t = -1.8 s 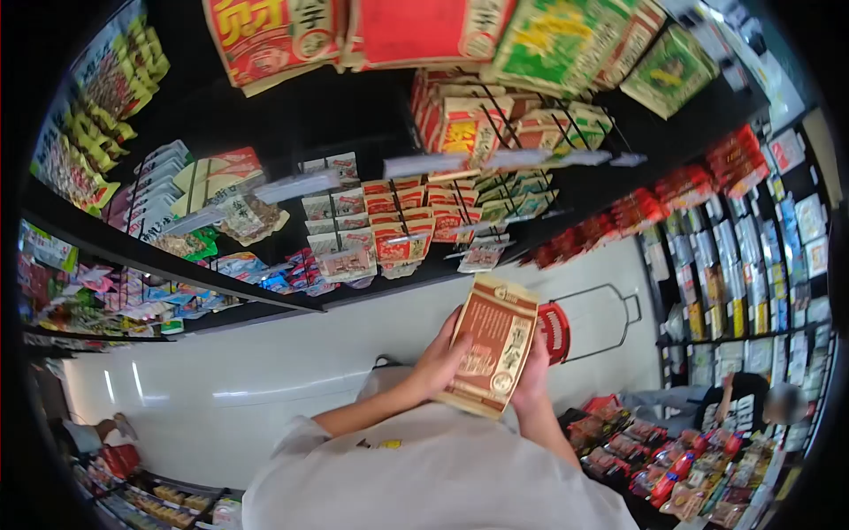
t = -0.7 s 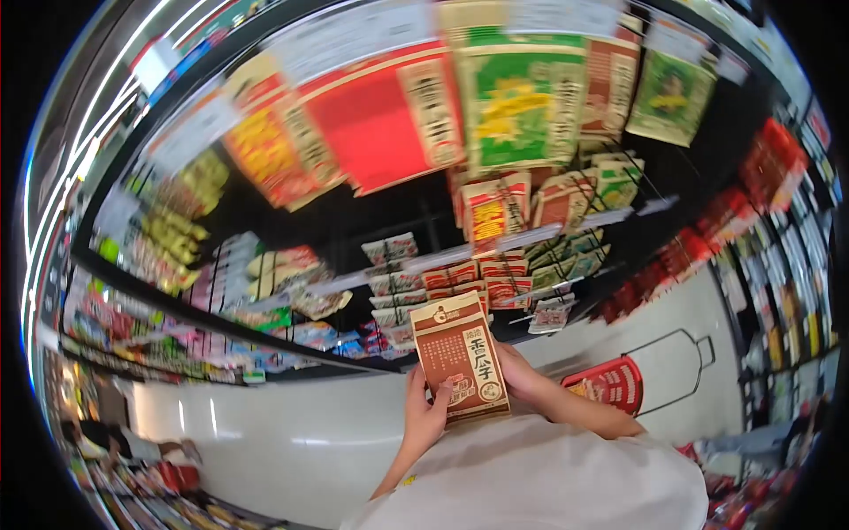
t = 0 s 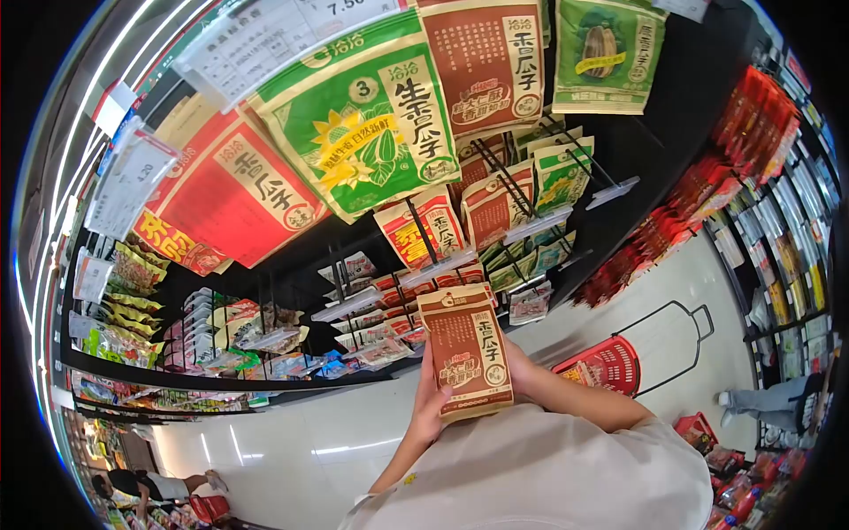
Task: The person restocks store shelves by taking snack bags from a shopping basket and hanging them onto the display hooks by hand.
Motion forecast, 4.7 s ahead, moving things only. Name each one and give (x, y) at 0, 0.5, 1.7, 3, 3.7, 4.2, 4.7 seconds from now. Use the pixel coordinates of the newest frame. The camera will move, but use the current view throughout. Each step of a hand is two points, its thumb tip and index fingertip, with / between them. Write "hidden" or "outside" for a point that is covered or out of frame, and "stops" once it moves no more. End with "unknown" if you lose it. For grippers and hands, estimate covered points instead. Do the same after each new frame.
brown sunflower seed bag: (466, 352) (470, 337) (443, 360) (422, 366) (416, 395) (488, 230) (531, 127)
brown sunflower seed bag: (499, 204) (499, 204) (499, 204) (512, 239) (541, 284) (561, 328) (574, 337)
left hand: (452, 385)/(432, 338) (437, 343)/(429, 324) (425, 378)/(436, 360) (405, 385)/(419, 369) (401, 418)/(402, 389) (479, 254)/(456, 204) (521, 119)/(500, 86)
right hand: (486, 326)/(460, 333) (493, 310)/(469, 322) (523, 244)/(541, 223) (545, 222)/(537, 215) (570, 246)/(553, 246) (578, 282)/(558, 285) (597, 306)/(579, 306)

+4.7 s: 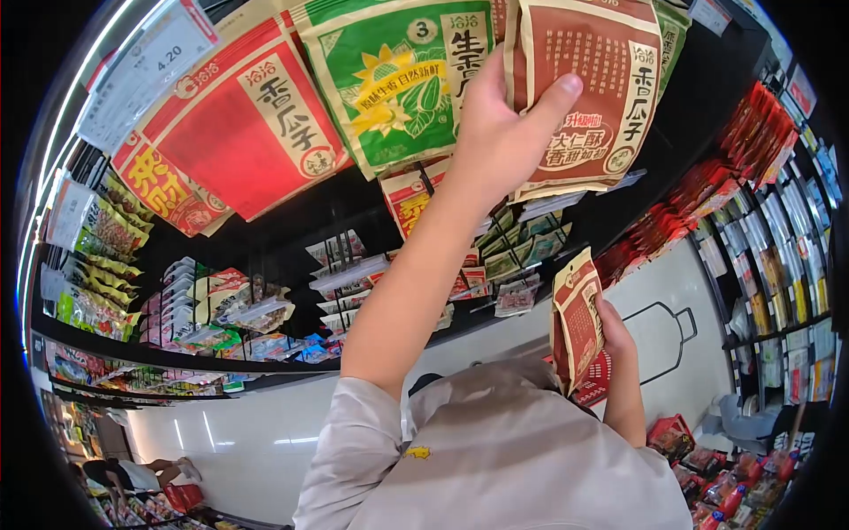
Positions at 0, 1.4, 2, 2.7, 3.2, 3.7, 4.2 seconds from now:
brown sunflower seed bag: (584, 93) (532, 57) stops
brown sunflower seed bag: (577, 322) (515, 290) (351, 373) (372, 364) (384, 406) (383, 447) (362, 452)
left hand: (577, 83)/(553, 54) (464, 411)/(457, 342) (309, 420)/(345, 388) (320, 395)/(351, 383) (343, 403)/(368, 404) (332, 429)/(370, 447) (339, 453)/(359, 434)
right hand: (598, 293)/(578, 294) (567, 267)/(541, 259) (398, 332)/(381, 335) (438, 319)/(410, 326) (452, 365)/(423, 366) (447, 413)/(418, 397) (402, 418)/(376, 404)

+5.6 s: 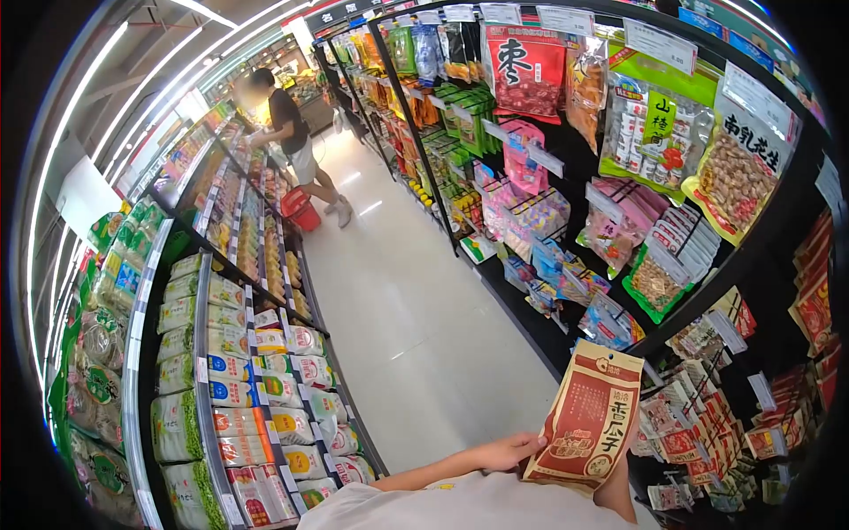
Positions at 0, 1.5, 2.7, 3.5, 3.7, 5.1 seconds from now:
brown sunflower seed bag: (588, 417) (548, 380) (481, 523) outside outside (647, 508)
left hand: (544, 439)/(551, 453) (512, 383)/(521, 389) (476, 493)/(481, 502) outside outside (613, 525)/(629, 496)
right hand: (624, 392)/(598, 385) (602, 364)/(570, 355) outside outside outside outside/(646, 526)

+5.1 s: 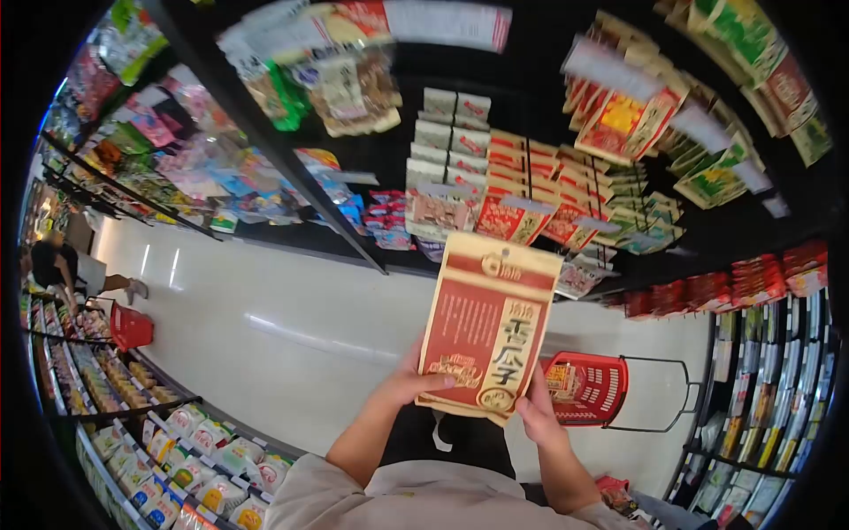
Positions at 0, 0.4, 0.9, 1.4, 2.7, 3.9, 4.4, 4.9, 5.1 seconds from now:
brown sunflower seed bag: (487, 327) (479, 288) (467, 295) (472, 303) (500, 318) (465, 317) (461, 311) (474, 339) (456, 375)
left hand: (453, 383)/(449, 328) (452, 328)/(448, 288) (434, 311)/(442, 292) (452, 335)/(445, 297) (474, 343)/(466, 311) (447, 325)/(447, 297) (440, 308)/(442, 285) (443, 365)/(431, 304) (398, 423)/(380, 327)
right hand: (517, 401)/(521, 349) (490, 333)/(505, 301) (478, 332)/(490, 306) (484, 340)/(505, 313) (496, 360)/(524, 328) (474, 339)/(496, 324) (469, 333)/(488, 332) (507, 363)/(531, 375) (520, 407)/(561, 437)

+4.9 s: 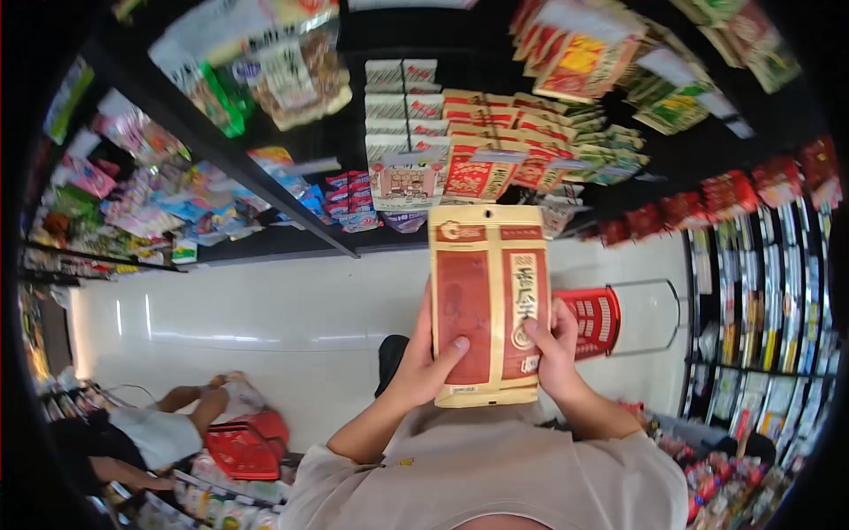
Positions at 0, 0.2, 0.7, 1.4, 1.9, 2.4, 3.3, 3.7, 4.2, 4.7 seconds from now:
brown sunflower seed bag: (488, 305) (508, 351) (644, 247) (682, 175) (656, 152) (648, 136) (628, 129) stops
left hand: (464, 340)/(434, 281) (468, 420)/(412, 324) (628, 309)/(583, 219) (671, 164)/(622, 122) (626, 152)/(617, 162) (634, 136)/(617, 173) (595, 113)/(588, 144) (590, 112)/(590, 131) (599, 107)/(602, 127) (594, 122)/(593, 139)
right hand: (527, 321)/(551, 326) (575, 364)/(613, 380) (681, 254)/(662, 253) (700, 170)/(706, 203) (678, 144)/(673, 157) (674, 132)/(665, 139) (655, 122)/(652, 135) stops

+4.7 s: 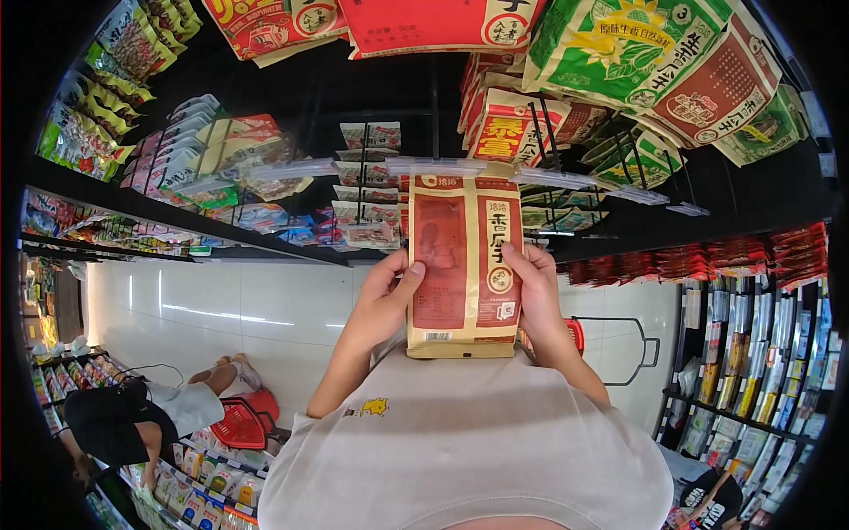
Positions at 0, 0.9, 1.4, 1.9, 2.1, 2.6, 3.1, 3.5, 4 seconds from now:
left hand: (425, 264)/(428, 273) (421, 267)/(434, 260) (426, 265)/(439, 258) (422, 263)/(435, 258) (422, 263)/(435, 259) (431, 267)/(442, 266) stops
right hand: (508, 247)/(502, 259) (482, 273)/(510, 250) (486, 279)/(516, 251) (482, 279)/(512, 248) (478, 278)/(509, 248) (484, 273)/(515, 250) stops

